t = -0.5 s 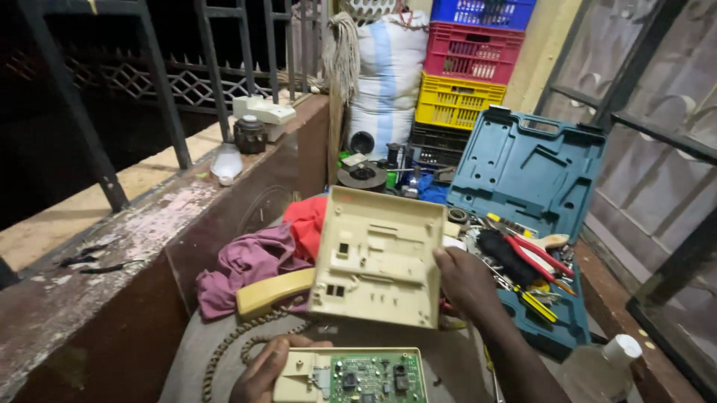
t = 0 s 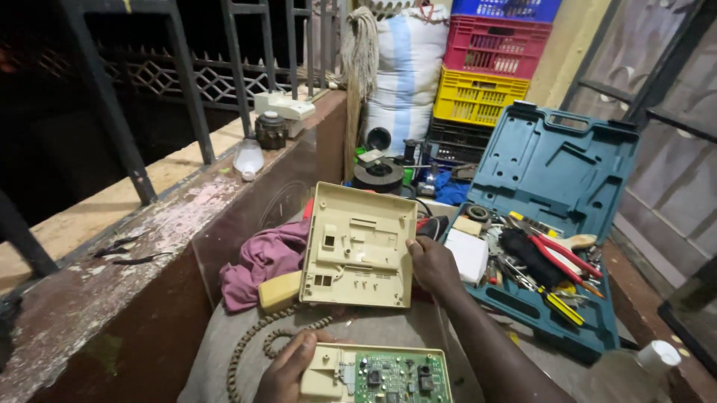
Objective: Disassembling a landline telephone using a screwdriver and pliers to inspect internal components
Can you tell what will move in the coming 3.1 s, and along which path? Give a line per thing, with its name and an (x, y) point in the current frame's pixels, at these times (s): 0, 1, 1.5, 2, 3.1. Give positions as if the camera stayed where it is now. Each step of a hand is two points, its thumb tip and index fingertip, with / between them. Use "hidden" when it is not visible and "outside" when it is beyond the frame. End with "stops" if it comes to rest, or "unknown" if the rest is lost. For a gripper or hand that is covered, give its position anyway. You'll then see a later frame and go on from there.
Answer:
beige telephone body with green circuit board: (376, 381) (399, 401) outside outside outside
left hand: (309, 334)/(334, 342) (374, 315)/(385, 335) (270, 344)/(292, 357) (263, 352)/(284, 361) (262, 353)/(283, 361)
right hand: (410, 241)/(410, 257) (512, 370)/(497, 363) outside outside outside

